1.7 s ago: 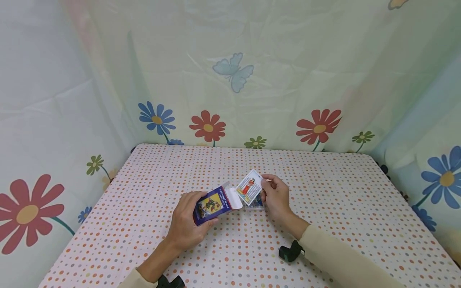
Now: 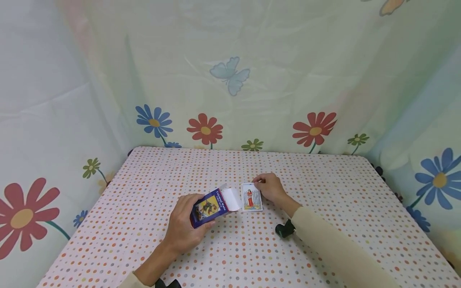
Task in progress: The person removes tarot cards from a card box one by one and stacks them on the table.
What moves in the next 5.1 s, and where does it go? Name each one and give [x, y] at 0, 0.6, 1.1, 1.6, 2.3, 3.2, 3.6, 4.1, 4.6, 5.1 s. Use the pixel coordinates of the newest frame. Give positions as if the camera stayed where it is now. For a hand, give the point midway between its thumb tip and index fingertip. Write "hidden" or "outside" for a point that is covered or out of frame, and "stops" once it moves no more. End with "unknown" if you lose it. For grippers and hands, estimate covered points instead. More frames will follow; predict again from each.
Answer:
right hand: [265, 182] [265, 185] [265, 184] [265, 182] [264, 176] [246, 188] [239, 197] [239, 204] stops

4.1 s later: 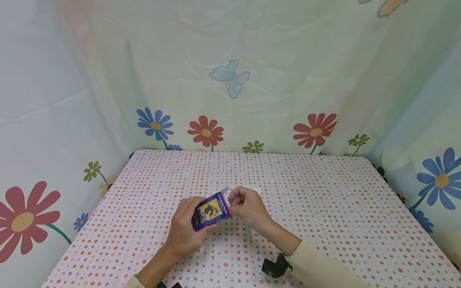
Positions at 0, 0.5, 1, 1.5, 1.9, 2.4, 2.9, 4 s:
tarot card with red heart: hidden hidden [227, 197] [228, 198] [230, 198] [235, 196] [237, 194] [247, 189]
right hand: [240, 206] [240, 207] [240, 207] [243, 207] [248, 202] [255, 196] [259, 192] [269, 181]

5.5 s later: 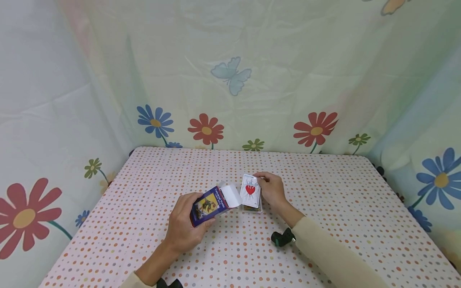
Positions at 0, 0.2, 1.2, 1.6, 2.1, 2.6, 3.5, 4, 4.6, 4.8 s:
right hand: [267, 177] [267, 179] [265, 185] [265, 185] [265, 183] [266, 181] [259, 184] [253, 184] [239, 198] [238, 201]

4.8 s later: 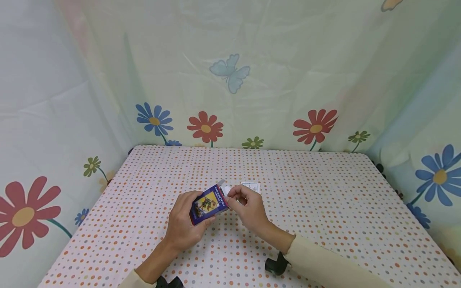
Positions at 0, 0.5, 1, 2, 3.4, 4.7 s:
dark tarot card with seated red figure: hidden hidden hidden [228, 196] [238, 187] [249, 186]
right hand: [238, 199] [238, 202] [238, 203] [242, 203] [260, 184] [268, 175]

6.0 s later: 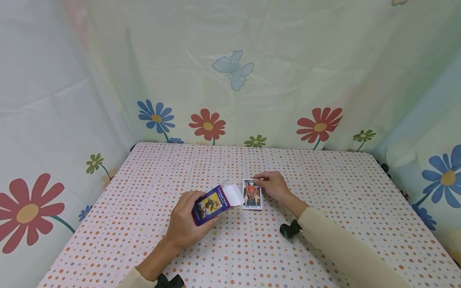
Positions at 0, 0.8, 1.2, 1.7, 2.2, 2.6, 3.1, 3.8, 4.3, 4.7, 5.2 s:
purple tarot card box: [211, 206] [211, 205] [211, 205] [211, 203] [209, 198] [211, 195] stops
left hand: [221, 206] [223, 207] [222, 207] [221, 203] [220, 198] stops
right hand: [264, 179] [263, 182] [263, 181] [263, 178] [264, 183] [266, 183] [270, 180] [269, 181] [259, 186] [259, 192] [258, 192]

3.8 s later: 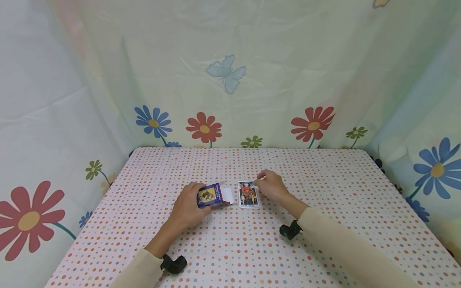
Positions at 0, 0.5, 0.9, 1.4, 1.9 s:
right hand: [265, 180] [256, 186] [256, 192] [256, 191] [257, 186]

